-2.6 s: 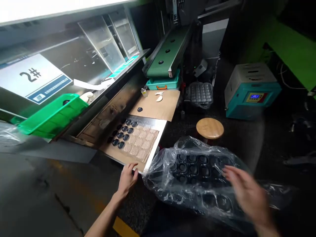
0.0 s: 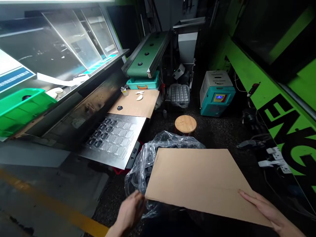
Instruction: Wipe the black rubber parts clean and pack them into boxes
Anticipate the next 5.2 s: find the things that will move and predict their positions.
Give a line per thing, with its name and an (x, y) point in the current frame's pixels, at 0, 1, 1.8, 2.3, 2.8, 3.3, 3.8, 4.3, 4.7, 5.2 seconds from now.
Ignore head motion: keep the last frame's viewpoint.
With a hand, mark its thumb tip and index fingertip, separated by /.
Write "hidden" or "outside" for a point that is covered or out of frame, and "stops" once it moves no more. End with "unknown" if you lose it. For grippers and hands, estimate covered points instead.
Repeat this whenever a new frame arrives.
flat brown cardboard sheet: (200, 181) (176, 164) (164, 159) (164, 159) (163, 164) (164, 168) (166, 167) (164, 173) (168, 163) (172, 165)
large clear plastic bag: (148, 161) (148, 161) (148, 161) (207, 175) (212, 173) (217, 172) (189, 160) (186, 145) (172, 140) (174, 159)
left hand: (142, 191)/(141, 192) (141, 168)/(138, 176) (172, 178)/(183, 168) (171, 177)/(179, 168) (174, 187)/(182, 179) (175, 197)/(183, 184) (179, 193)/(190, 183) (176, 197)/(189, 186) (187, 185)/(191, 174) (146, 143)/(134, 134)
right hand: (242, 191)/(236, 187) (204, 170)/(200, 168) (206, 166)/(198, 161) (213, 170)/(209, 172) unknown

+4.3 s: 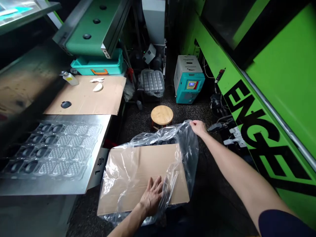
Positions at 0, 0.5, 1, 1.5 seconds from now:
flat brown cardboard sheet: (143, 178) (147, 164) (151, 168) (151, 168)
large clear plastic bag: (158, 170) (146, 168) (152, 172) (141, 178)
left hand: (158, 205)/(171, 188) (168, 186)/(171, 172) (111, 154)/(89, 146) (63, 192)/(64, 197)
right hand: (189, 122)/(189, 126) (180, 160)/(179, 162) (178, 171)/(174, 170) (155, 166)/(156, 153)

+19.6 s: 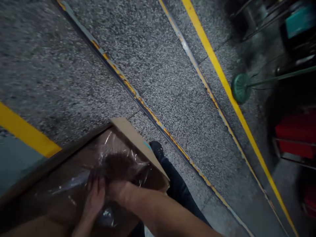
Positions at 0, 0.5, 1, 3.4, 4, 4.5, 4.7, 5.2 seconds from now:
large clear plastic bag: (111, 174) (98, 179) (85, 182) stops
brown cardboard box: (96, 184) (85, 191) (102, 197) (88, 184) (90, 185) (89, 188) (88, 185) (95, 185)

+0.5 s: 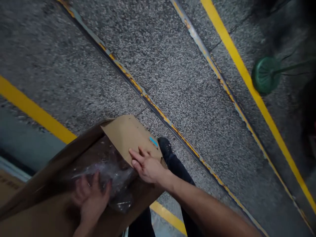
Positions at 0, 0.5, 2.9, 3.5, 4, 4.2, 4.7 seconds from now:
large clear plastic bag: (107, 171) (97, 174) stops
brown cardboard box: (96, 181) (114, 187) (101, 175) (103, 176) (101, 178) (101, 176) (107, 176)
right hand: (135, 162)/(130, 151) (133, 166)/(127, 158) (115, 135)/(113, 133) (113, 142)/(105, 135) (118, 141)/(116, 135) (100, 149)/(103, 129) (120, 153)/(115, 140)

